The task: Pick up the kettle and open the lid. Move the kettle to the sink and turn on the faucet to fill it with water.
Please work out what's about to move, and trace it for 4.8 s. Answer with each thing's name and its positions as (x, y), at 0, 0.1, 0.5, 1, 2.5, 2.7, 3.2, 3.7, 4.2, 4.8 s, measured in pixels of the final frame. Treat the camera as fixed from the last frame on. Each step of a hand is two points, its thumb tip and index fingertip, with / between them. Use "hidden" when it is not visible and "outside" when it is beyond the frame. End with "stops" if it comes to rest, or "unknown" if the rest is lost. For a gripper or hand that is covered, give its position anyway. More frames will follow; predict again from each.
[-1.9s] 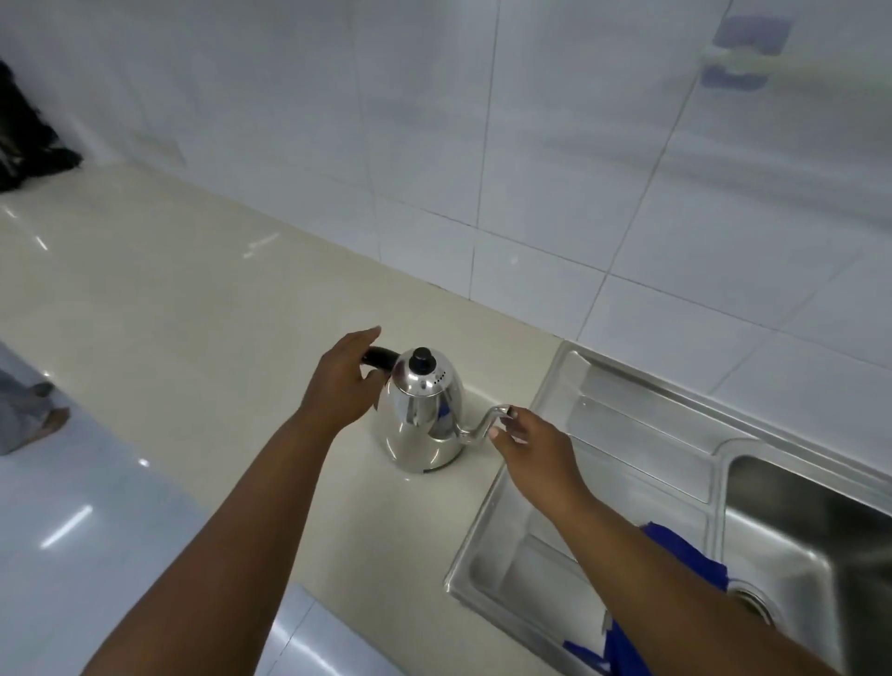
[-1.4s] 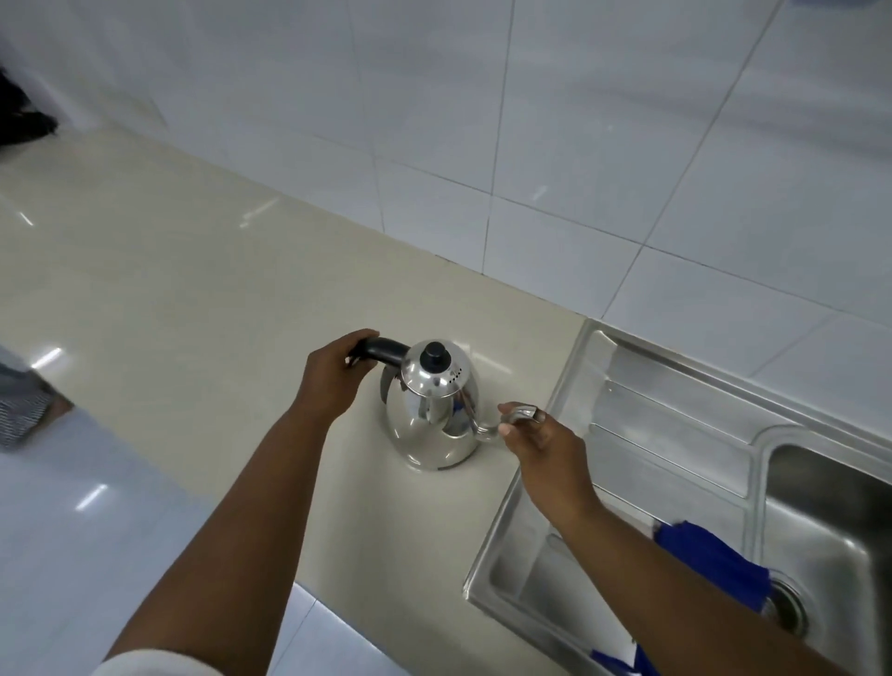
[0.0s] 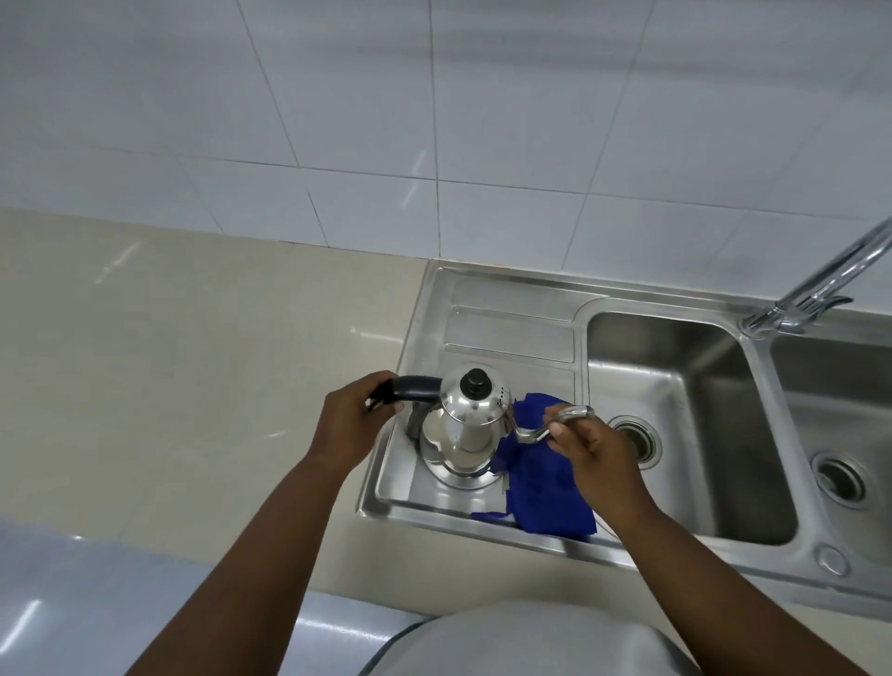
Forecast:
steel kettle lid with black knob: (475, 389) (481, 389) (480, 389) (488, 385) (404, 381) (328, 416) (309, 457) (307, 452) (286, 455) (286, 455)
left hand: (398, 408)/(401, 385) (402, 409)/(404, 386) (407, 406)/(411, 367) (497, 393)/(497, 358) (390, 380)/(393, 354) (329, 420)/(321, 394) (310, 461)/(298, 434) (299, 458)/(296, 428) (362, 406)/(350, 367) (407, 398)/(409, 382)
right hand: (551, 427)/(545, 411) (555, 425)/(550, 413) (557, 431)/(550, 424) (557, 430)/(550, 424) (562, 429)/(558, 427) (565, 429)/(557, 427) (557, 428)/(553, 425) (560, 431)/(555, 425) (562, 430)/(554, 425) (553, 427)/(546, 417)

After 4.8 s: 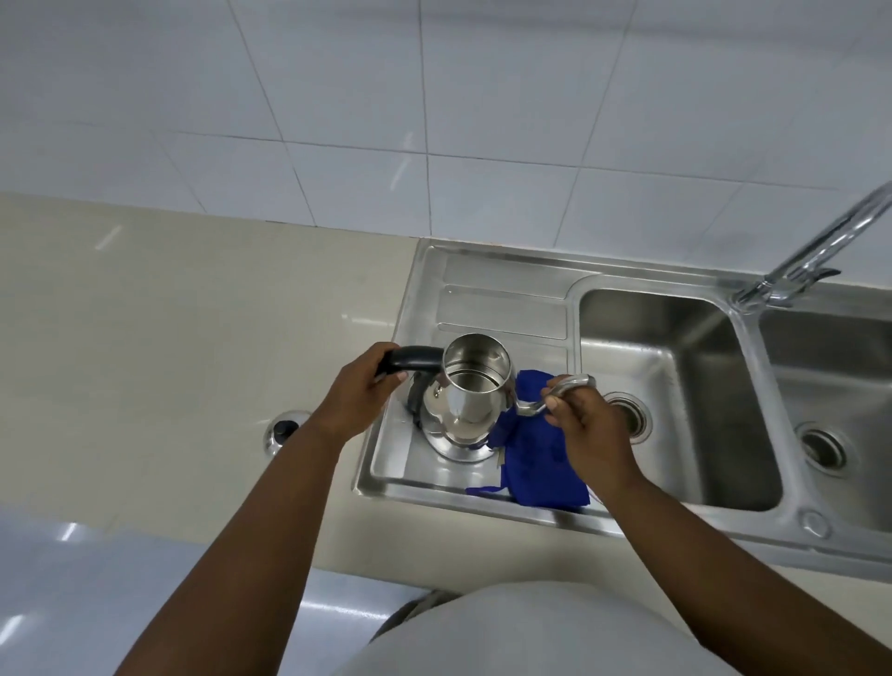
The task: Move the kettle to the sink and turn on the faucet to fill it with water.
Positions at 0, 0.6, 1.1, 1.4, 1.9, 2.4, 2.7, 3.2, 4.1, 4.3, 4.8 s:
steel gooseneck kettle: (468, 397) (616, 380) (753, 371) (743, 355) (739, 333) (743, 331) (738, 328) (731, 325) stops
chrome faucet lever: (817, 276) (817, 276) (817, 276) (817, 276) (823, 280) (823, 287) (825, 286) (829, 288) (843, 284) stops
left hand: (402, 374)/(404, 358) (539, 348)/(541, 331) (677, 350)/(678, 339) (682, 339)/(680, 327) (680, 319)/(677, 308) (682, 317)/(683, 303) (678, 314)/(679, 302) (674, 311)/(670, 299) (672, 307)/(669, 295) (667, 307)/(663, 294) (662, 307)/(658, 293)
right hand: (549, 401)/(543, 391) (708, 374)/(710, 365) (834, 373)/(840, 362) (812, 358)/(819, 337) (864, 254)/(844, 269) (856, 276)/(830, 283) (856, 278)/(831, 279) (851, 282)/(826, 284) (799, 314)/(795, 313) (797, 315)/(793, 314) (804, 309)/(795, 309)

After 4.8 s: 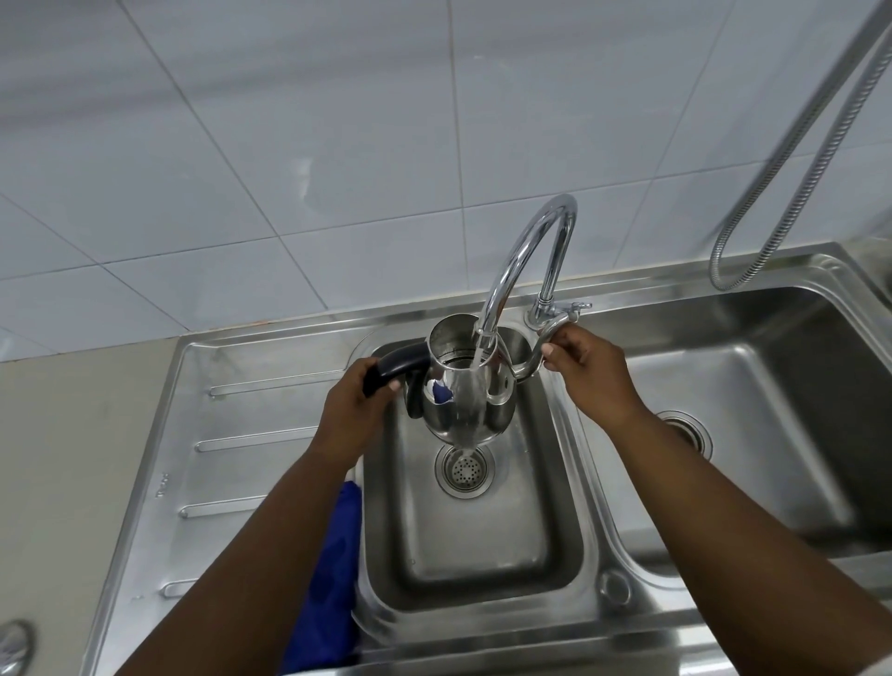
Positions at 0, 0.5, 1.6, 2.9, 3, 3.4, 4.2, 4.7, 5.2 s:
right hand: (544, 346)/(539, 346) (543, 350)/(538, 346) (535, 351)/(529, 347) (548, 348)/(540, 346) (551, 348)/(544, 346) (555, 343)/(548, 339) (588, 304)/(585, 304) (588, 280)/(587, 285) (562, 351)/(551, 328)

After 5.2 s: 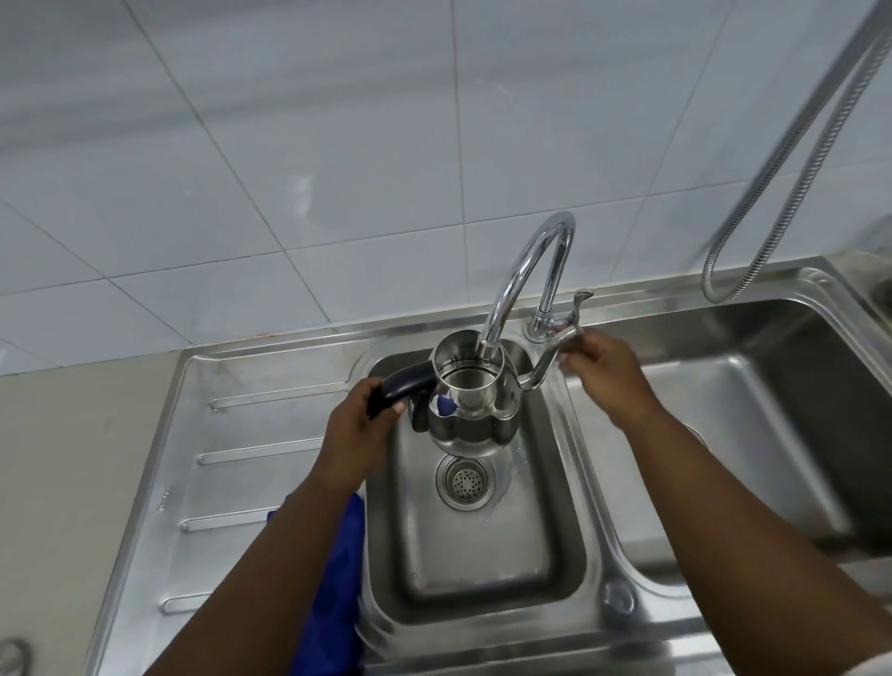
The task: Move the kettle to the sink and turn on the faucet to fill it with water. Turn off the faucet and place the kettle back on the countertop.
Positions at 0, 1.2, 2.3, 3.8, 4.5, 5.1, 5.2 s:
steel gooseneck kettle: (472, 396) (234, 555) (141, 598) (158, 588) (158, 599) (171, 597) (173, 596)
steel kettle lid with black knob: (10, 658) (10, 658) (10, 658) (4, 576) (161, 529) (166, 533) (169, 531)
left hand: (401, 404)/(396, 388) (129, 553)/(126, 533) (45, 599)/(45, 581) outside (95, 580)/(101, 534) (73, 576)/(92, 509) (78, 575)/(95, 508)
right hand: (562, 362)/(552, 340) (342, 516)/(333, 508) (245, 565)/(248, 547) (240, 569)/(240, 558) stops

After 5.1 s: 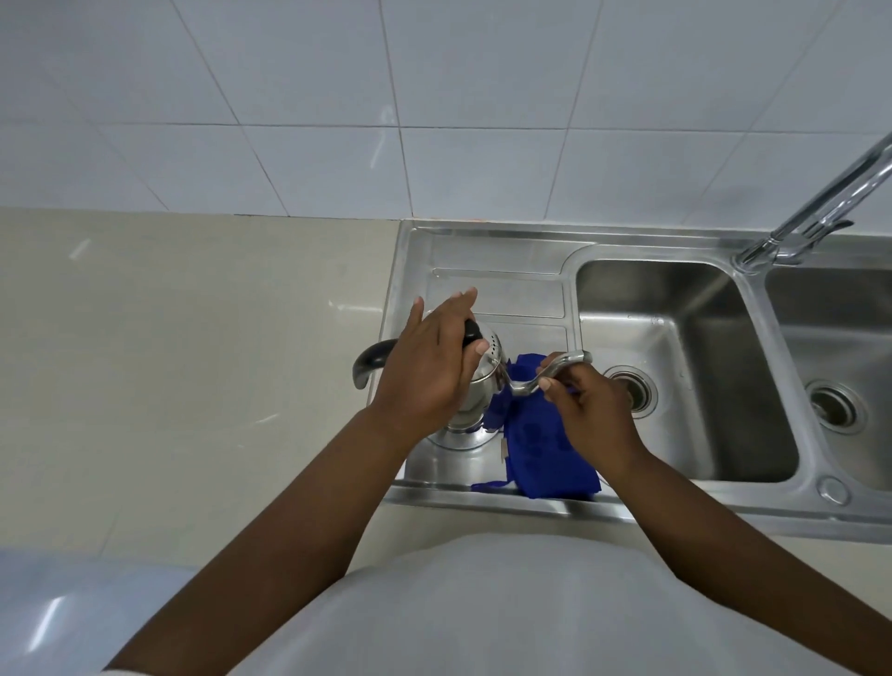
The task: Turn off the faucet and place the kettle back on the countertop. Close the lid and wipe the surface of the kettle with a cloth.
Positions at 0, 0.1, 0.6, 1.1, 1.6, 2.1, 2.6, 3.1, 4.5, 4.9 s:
steel gooseneck kettle: (475, 396) (476, 396) (477, 396) (473, 395) (462, 392) (467, 391) (471, 388) (445, 400) (476, 382) (465, 382)
steel kettle lid with black knob: (478, 343) (479, 343) (473, 344) (471, 346) (460, 350) (461, 345) (459, 349) hidden (459, 340) (453, 342)
blue cloth: (545, 439) (545, 439) (545, 439) (545, 439) (545, 439) (545, 439) (540, 407) (483, 351) (487, 413) (493, 367)
left hand: (480, 336)/(471, 295) (481, 337)/(471, 295) (479, 337)/(460, 312) (483, 340)/(465, 307) (486, 354)/(486, 301) (485, 340)/(469, 302) (483, 343)/(467, 303) (470, 323)/(475, 324) (474, 326)/(459, 310) (470, 325)/(459, 311)
right hand: (545, 383)/(541, 373) (544, 383)/(541, 374) (544, 382)/(541, 373) (543, 383)/(540, 375) (529, 344)/(522, 335) (510, 323)/(507, 313) (546, 427)/(545, 387) (462, 369)/(474, 313) (486, 401)/(514, 373) (480, 384)/(502, 346)

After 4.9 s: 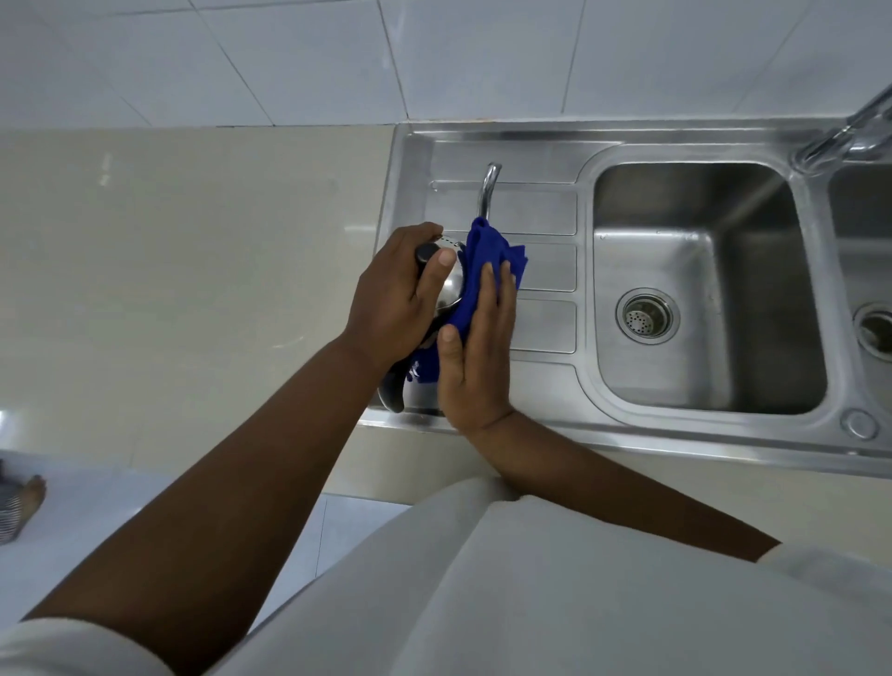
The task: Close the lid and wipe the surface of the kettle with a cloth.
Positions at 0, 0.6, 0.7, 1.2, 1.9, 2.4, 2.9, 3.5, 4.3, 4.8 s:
steel gooseneck kettle: (443, 309) (443, 298) (410, 355) (446, 322) (461, 329) (452, 338) (459, 330) (445, 342) (439, 343) (436, 340)
steel kettle lid with black knob: (440, 265) (437, 260) (422, 253) (445, 263) (452, 274) (446, 263) (459, 266) (440, 272) (435, 284) (434, 288)
blue cloth: (477, 293) (477, 274) (472, 257) (489, 276) (500, 276) (489, 284) (497, 298) (460, 314) (477, 316) (479, 290)
left hand: (443, 246)/(439, 230) (445, 246)/(440, 229) (441, 243)/(449, 240) (456, 255)/(438, 221) (474, 268)/(424, 225) (463, 257)/(448, 206) (480, 264)/(456, 200) (460, 269)/(433, 217) (460, 273)/(393, 212) (460, 285)/(431, 217)
right hand: (456, 312)/(489, 269) (463, 293)/(481, 251) (434, 292)/(457, 241) (478, 292)/(496, 256) (486, 287)/(487, 242) (470, 304)/(477, 242) (498, 262)/(485, 237) (467, 252)/(462, 231) (482, 270)/(465, 256) (483, 275)/(461, 238)

